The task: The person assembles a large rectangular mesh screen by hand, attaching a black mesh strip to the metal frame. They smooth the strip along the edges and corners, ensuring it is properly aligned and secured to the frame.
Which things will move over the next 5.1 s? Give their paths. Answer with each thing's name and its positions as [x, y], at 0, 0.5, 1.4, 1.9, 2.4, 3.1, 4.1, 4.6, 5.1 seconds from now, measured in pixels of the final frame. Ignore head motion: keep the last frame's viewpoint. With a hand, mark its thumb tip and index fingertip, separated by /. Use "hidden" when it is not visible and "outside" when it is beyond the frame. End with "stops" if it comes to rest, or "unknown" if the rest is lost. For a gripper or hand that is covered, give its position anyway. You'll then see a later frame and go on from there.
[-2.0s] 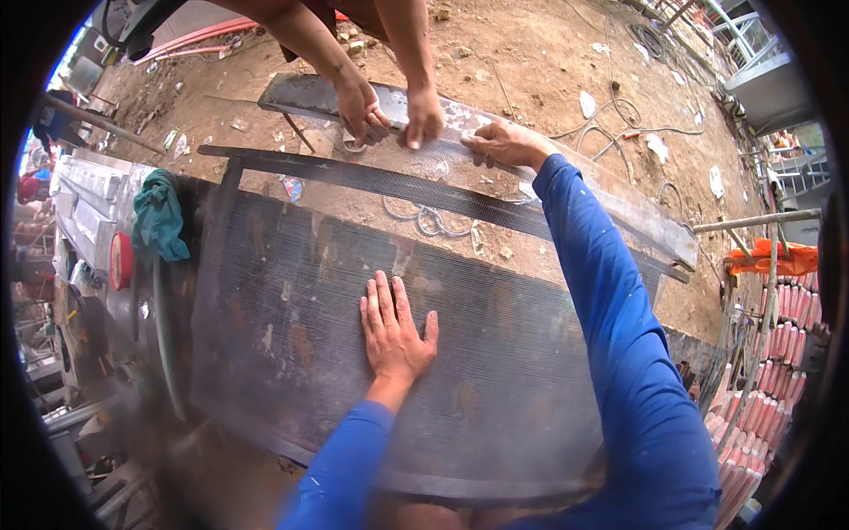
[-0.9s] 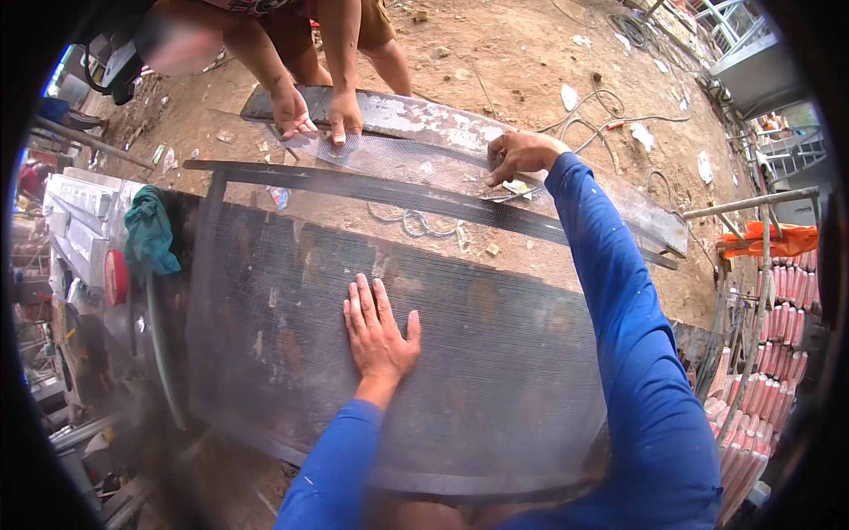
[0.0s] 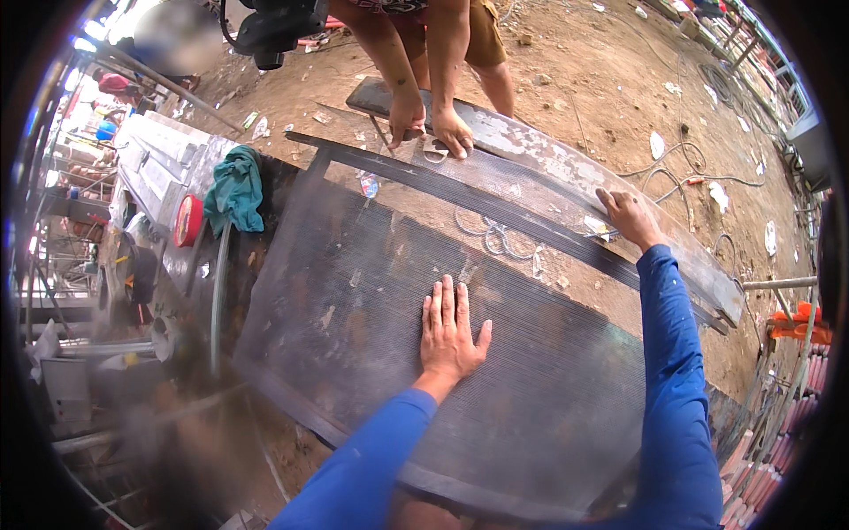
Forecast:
black mesh sheet: [458, 331] [448, 332] [443, 334] [444, 337] [437, 331] [413, 334] [436, 369] [442, 379] [435, 352]
left hand: [487, 324]/[460, 283] [485, 323]/[456, 285] [484, 323]/[455, 284] [479, 320]/[446, 281] [337, 287]/[306, 266] [328, 308]/[293, 289] [357, 388]/[314, 368] [389, 423]/[345, 399] [443, 450]/[409, 419]
right hand: [608, 201]/[595, 185] [622, 211]/[614, 187] [634, 339]/[650, 314] [591, 373]/[614, 352] [601, 373]/[625, 352] [598, 369]/[619, 349] [600, 362]/[626, 342] unknown

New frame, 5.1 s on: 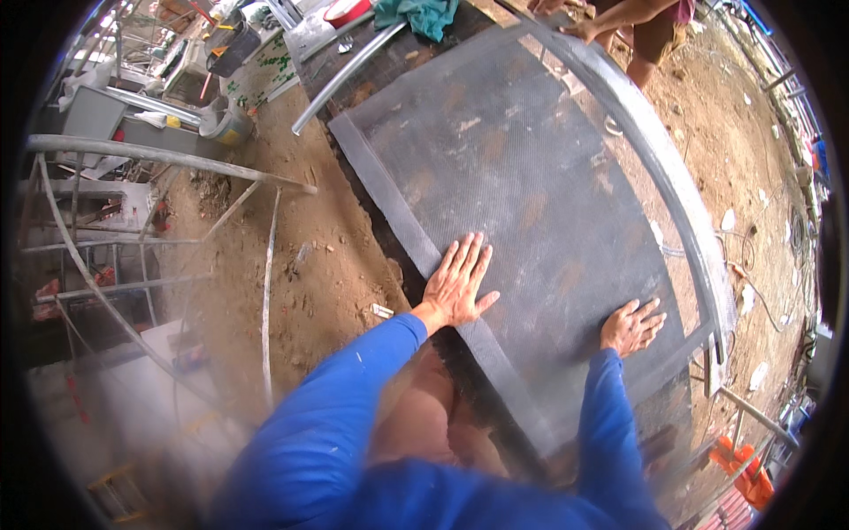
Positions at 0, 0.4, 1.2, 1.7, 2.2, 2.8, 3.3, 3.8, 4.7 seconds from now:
black mesh sheet: [537, 205] [530, 212] [524, 219] [521, 219] [519, 225] [531, 236] [535, 231] stops
right hand: [636, 303]/[659, 302] [637, 304]/[659, 302] [631, 310]/[655, 308] [630, 311]/[655, 308] [628, 311]/[653, 308] [626, 316]/[652, 314] [712, 252]/[730, 239] [708, 264]/[717, 261] [710, 271]/[724, 274]

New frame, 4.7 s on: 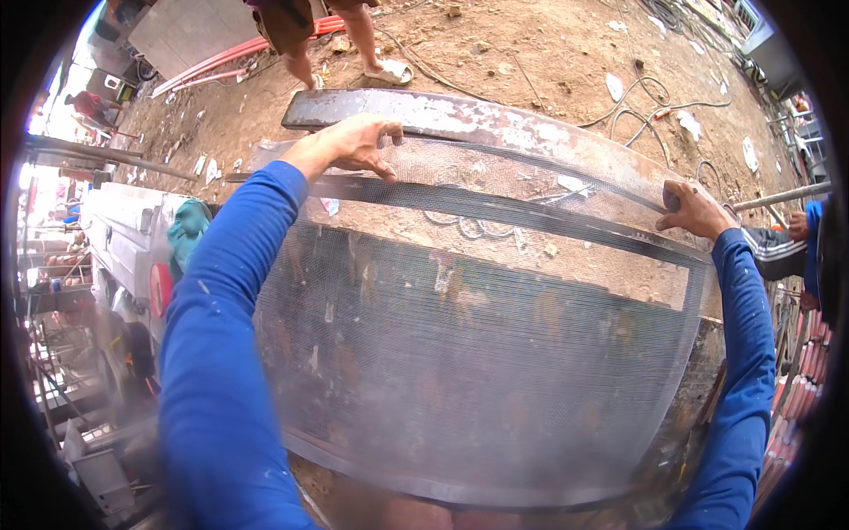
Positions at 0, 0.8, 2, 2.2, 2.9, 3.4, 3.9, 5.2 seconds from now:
black mesh sheet: [464, 311] [472, 306] [462, 306] [456, 308] [469, 319] [485, 309] [485, 309] [516, 379]
left hand: [394, 180]/[396, 138] [436, 126]/[416, 136] [292, 116]/[285, 135] [294, 119]/[286, 116] [444, 166]/[410, 119] [409, 430]/[367, 398] [451, 493]/[437, 470] [577, 490]/[602, 475]
right hand: [660, 225]/[678, 206] [662, 190]/[650, 167] [728, 220]/[721, 195] [717, 210]/[712, 188] [581, 204]/[595, 171] [619, 432]/[652, 413] outside outside/[635, 529]

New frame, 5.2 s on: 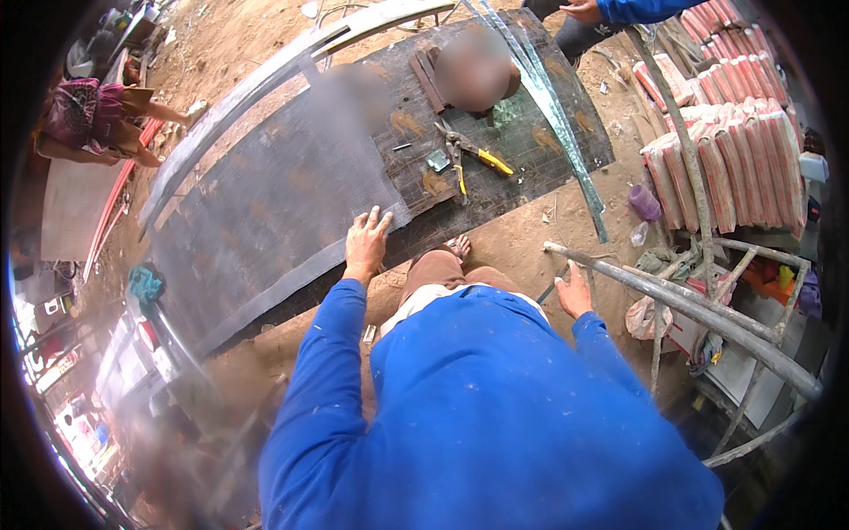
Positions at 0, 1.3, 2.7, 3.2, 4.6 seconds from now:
bunch of long metal strips: [550, 106] [539, 90] [429, 100] [419, 108] [420, 92]
left hand: [388, 240]/[390, 213] [462, 326]/[444, 321] [470, 179]/[449, 181] [488, 192]/[461, 206] [579, 138]/[582, 153]
right hand: [557, 283]/[570, 263] [581, 186]/[579, 191] [552, 155]/[542, 148] [659, 126]/[652, 125] outside

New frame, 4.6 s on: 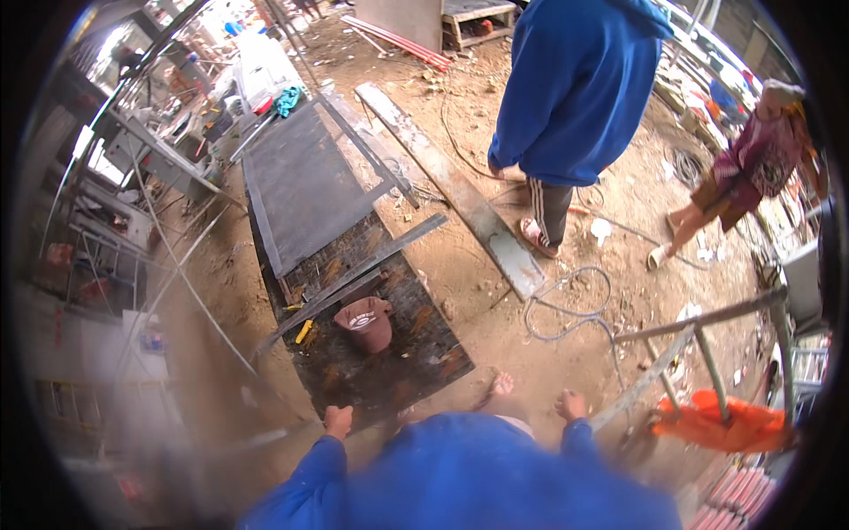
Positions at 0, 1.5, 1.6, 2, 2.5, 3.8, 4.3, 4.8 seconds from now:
black mesh sheet: [312, 179] [312, 179] [312, 179] [312, 179] [321, 191] [334, 187] stops
left hand: [350, 404]/[344, 408] [501, 187]/[479, 192] [477, 166]/[457, 171] [440, 178]/[419, 181] [429, 184]/[412, 182] [418, 173]/[411, 179] [407, 180]/[408, 182] [410, 183]/[413, 183]
right hand: [563, 389]/[559, 391] [597, 124]/[597, 121] [551, 79]/[553, 82] [462, 104]/[449, 107] [414, 160]/[404, 166] [404, 162]/[400, 169] [399, 167]/[392, 174] [416, 138]/[411, 135]

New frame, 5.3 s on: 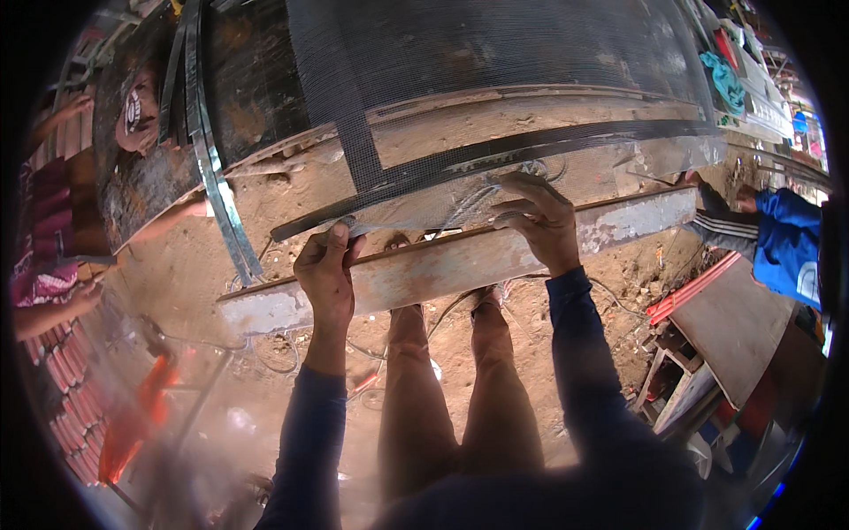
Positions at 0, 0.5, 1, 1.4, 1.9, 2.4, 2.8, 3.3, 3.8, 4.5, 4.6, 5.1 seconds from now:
black mesh sheet: [497, 53] [493, 56] [498, 54] [497, 42] [509, 38] [515, 18] [517, 24] [516, 24] [516, 9] [515, 27] stops
left hand: [335, 225]/[343, 237] [334, 227]/[344, 237] [337, 214]/[349, 233] [335, 210]/[351, 224] [336, 205]/[350, 219] [329, 207]/[342, 224] [328, 211]/[345, 230] stops
right hand: [501, 220]/[505, 187] [502, 185]/[506, 179] [492, 166]/[519, 189] [486, 156]/[518, 174] [484, 154]/[527, 156] [480, 155]/[526, 150] [480, 160]/[520, 158] [487, 159]/[533, 147] [483, 160]/[525, 154] [484, 156]/[527, 160] [485, 156]/[529, 157] [515, 186]/[516, 164]

